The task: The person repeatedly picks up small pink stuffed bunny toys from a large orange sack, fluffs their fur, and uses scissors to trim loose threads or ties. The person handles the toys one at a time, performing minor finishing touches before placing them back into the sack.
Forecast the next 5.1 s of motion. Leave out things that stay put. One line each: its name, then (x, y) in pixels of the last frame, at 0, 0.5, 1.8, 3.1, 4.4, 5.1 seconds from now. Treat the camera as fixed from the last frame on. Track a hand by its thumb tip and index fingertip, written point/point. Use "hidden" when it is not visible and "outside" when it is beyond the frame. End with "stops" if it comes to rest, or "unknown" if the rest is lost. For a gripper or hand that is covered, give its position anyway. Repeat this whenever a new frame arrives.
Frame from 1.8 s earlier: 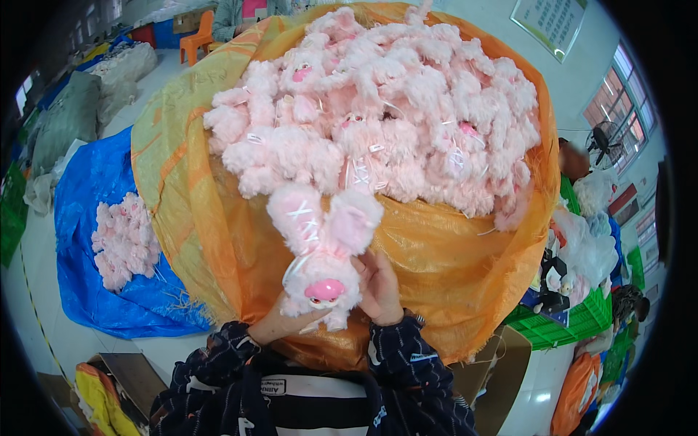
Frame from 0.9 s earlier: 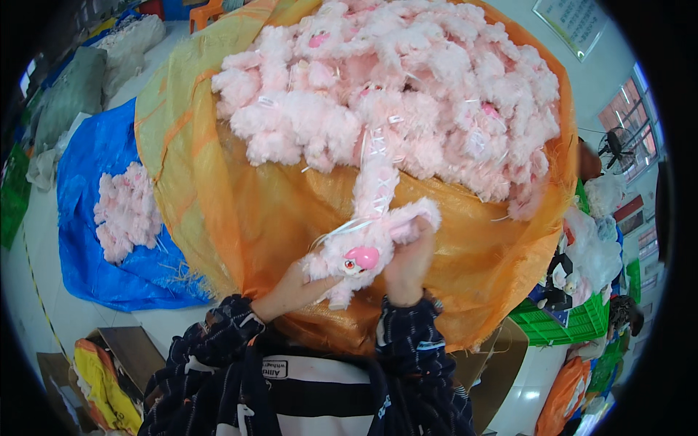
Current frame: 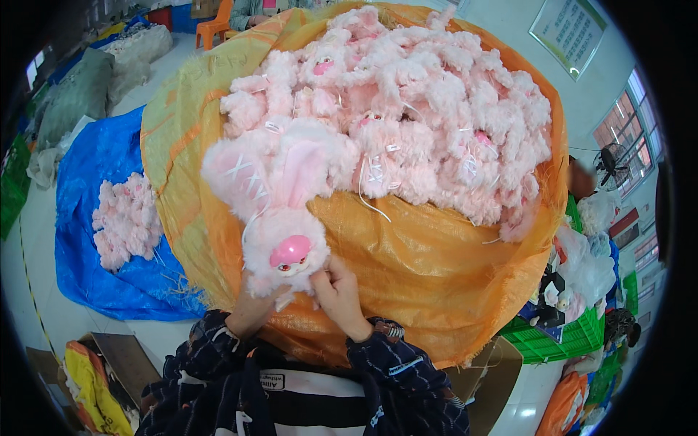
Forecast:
pink plush bunny: (284, 229) (99, 181) hidden hidden hidden hidden
pink plush bunny: (386, 150) (385, 149) (388, 283) (348, 274) (271, 218) (93, 188)
left hand: (288, 290)/(276, 257) (188, 219)/(209, 200) (315, 217)/(316, 170) (335, 318)/(342, 293) (285, 267)/(288, 251) (188, 216)/(199, 204)
right hand: (308, 273)/(313, 276) (374, 183)/(374, 185) (437, 248)/(409, 245) (382, 238)/(368, 229) (312, 303)/(310, 276) (372, 193)/(381, 174)

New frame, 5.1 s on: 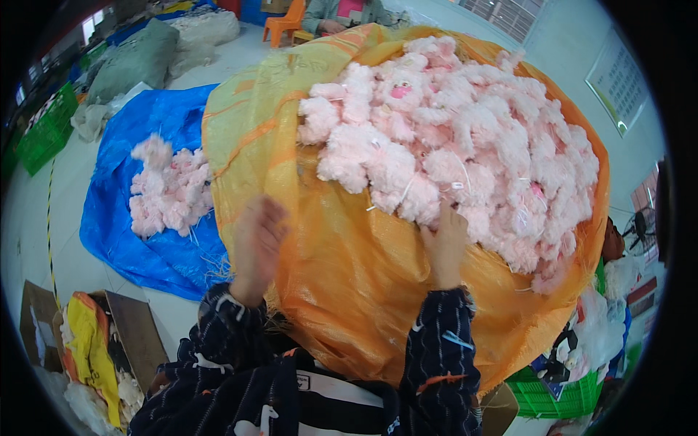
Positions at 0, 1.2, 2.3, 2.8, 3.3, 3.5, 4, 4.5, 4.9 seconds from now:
pink plush bunny: (461, 218) (393, 348) (381, 307) (386, 290) (367, 262) (363, 259) (327, 234) (184, 129) hidden
left hand: (252, 208)/(264, 199) (368, 368)/(396, 326) (363, 302)/(370, 298) (355, 333)/(366, 307) (356, 301)/(367, 287) (353, 299)/(363, 283) (332, 293)/(337, 278) (211, 191)/(237, 177) (334, 246)/(346, 236)
right hand: (428, 223)/(441, 207) (405, 320)/(379, 320) (425, 275)/(407, 275) (385, 299)/(384, 282) (403, 288)/(407, 272) (384, 304)/(386, 293) (362, 311)/(363, 295) (416, 212)/(417, 205) (402, 218)/(402, 217)

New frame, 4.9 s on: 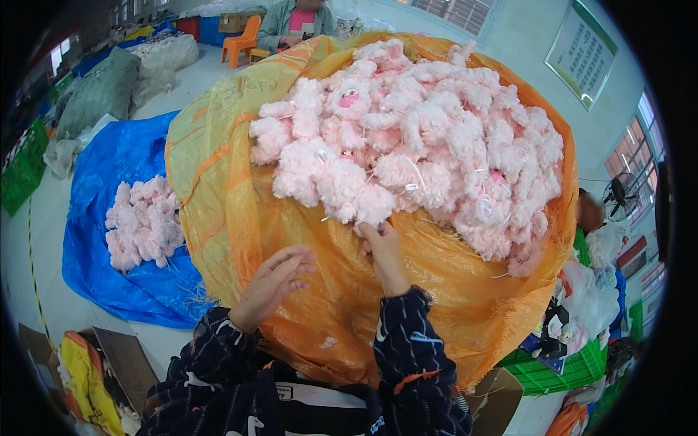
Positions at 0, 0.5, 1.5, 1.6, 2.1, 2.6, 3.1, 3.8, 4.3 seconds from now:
pink plush bunny: (336, 182) (323, 268) (371, 305) (372, 305) (349, 279) (331, 266) (334, 279) (329, 273) (319, 263)
left hand: (295, 260)/(307, 249) (313, 284)/(329, 269) (335, 350)/(349, 315) (338, 353)/(355, 319) (335, 320)/(336, 287) (327, 306)/(328, 280) (331, 318)/(336, 294) (327, 308)/(332, 293) (316, 298)/(322, 286)
right hand: (363, 225)/(363, 224) (365, 317)/(354, 304) (392, 277)/(378, 275) (394, 276)/(378, 276) (372, 316)/(368, 314) (347, 346)/(344, 336) (353, 313)/(353, 314) (380, 300)/(369, 293) (341, 331)/(344, 307)

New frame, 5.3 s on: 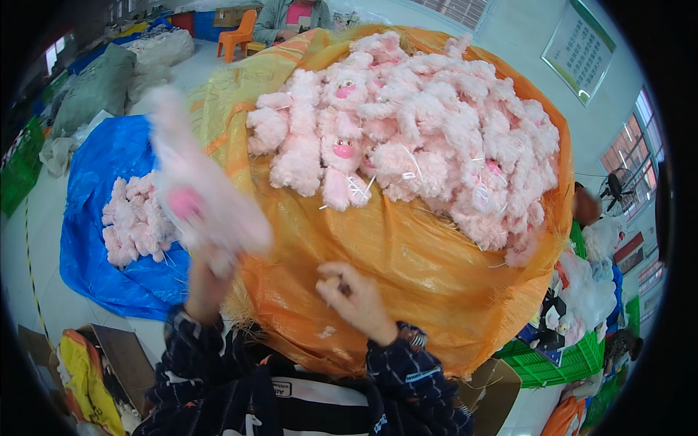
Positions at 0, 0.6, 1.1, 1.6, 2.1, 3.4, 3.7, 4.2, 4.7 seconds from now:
pink plush bunny: (344, 155) (342, 163) (339, 285) (354, 303) (373, 288) hidden hidden hidden hidden
pink plush bunny: (410, 170) (410, 170) (410, 170) (410, 170) (410, 170) (410, 170) (415, 175) (356, 262) (358, 285)
left hand: (210, 243)/(216, 224) (307, 270)/(301, 240) (343, 314)/(344, 278) (341, 305)/(349, 284) (349, 328)/(355, 318) (247, 239)/(260, 231) (295, 268)/(304, 262) (337, 295)/(329, 253) (340, 321)/(347, 297)
right hand: (323, 285)/(326, 270) (354, 216)/(351, 208) (392, 276)/(369, 266) (376, 274)/(361, 275) (414, 270)/(391, 262) (418, 191)/(428, 161) (426, 196)/(443, 169) (386, 253)/(376, 239) (388, 260)/(375, 253)

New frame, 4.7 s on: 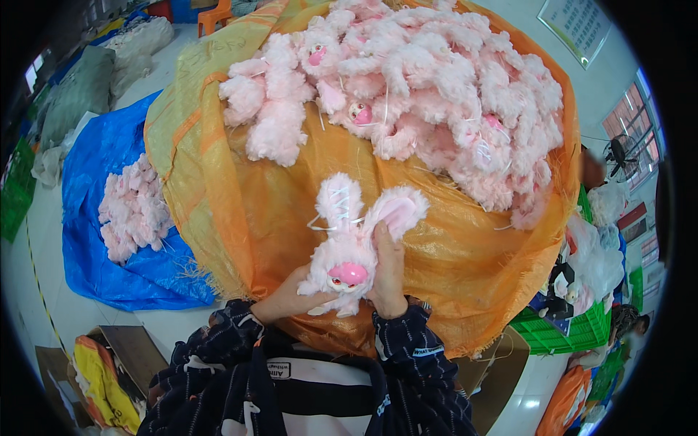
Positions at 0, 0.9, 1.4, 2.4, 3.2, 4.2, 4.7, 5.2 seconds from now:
pink plush bunny: (351, 256) (346, 242) (321, 219) (351, 265) (351, 268) (295, 215) (122, 139) hidden
pink plush bunny: (279, 109) (279, 109) (279, 109) (279, 109) (279, 109) (279, 109) (275, 102) (343, 228)
left hand: (336, 296)/(342, 269) (321, 278)/(320, 246) (318, 267)/(317, 246) (333, 308)/(343, 279) (336, 311)/(344, 276) (285, 266)/(281, 234) (276, 160)/(280, 130) (308, 267)/(310, 245)
right hand: (382, 226)/(367, 219) (363, 248)/(364, 238) (330, 307)/(325, 298) (358, 244)/(353, 223) (354, 239)/(358, 219) (335, 266)/(333, 260) (323, 268)/(314, 261) (362, 231)/(333, 226)

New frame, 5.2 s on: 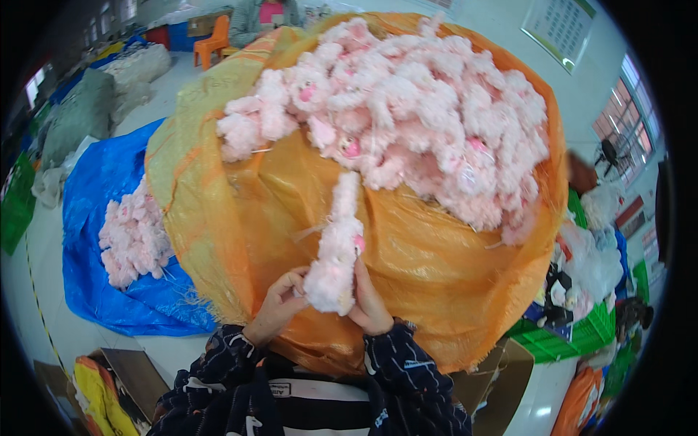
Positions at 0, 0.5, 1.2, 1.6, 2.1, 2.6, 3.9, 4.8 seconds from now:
pink plush bunny: (337, 256) (332, 267) (354, 273) (124, 190) hidden hidden hidden hidden
pink plush bunny: (471, 162) (471, 162) (471, 162) (471, 162) (367, 250) (323, 303) (354, 305) (369, 291)
left hand: (306, 293)/(307, 273) (329, 315)/(334, 300) (312, 313)/(309, 287) (223, 250)/(243, 237) (335, 302)/(334, 275) (314, 285)/(321, 274) (339, 295)/(341, 258) (350, 338)/(358, 323)
right hand: (356, 258)/(329, 254) (344, 297)/(345, 262) (369, 274)/(361, 271) (458, 186)/(474, 171) (335, 293)/(347, 274) (343, 302)/(352, 282) (396, 275)/(384, 267) (367, 301)/(383, 279)

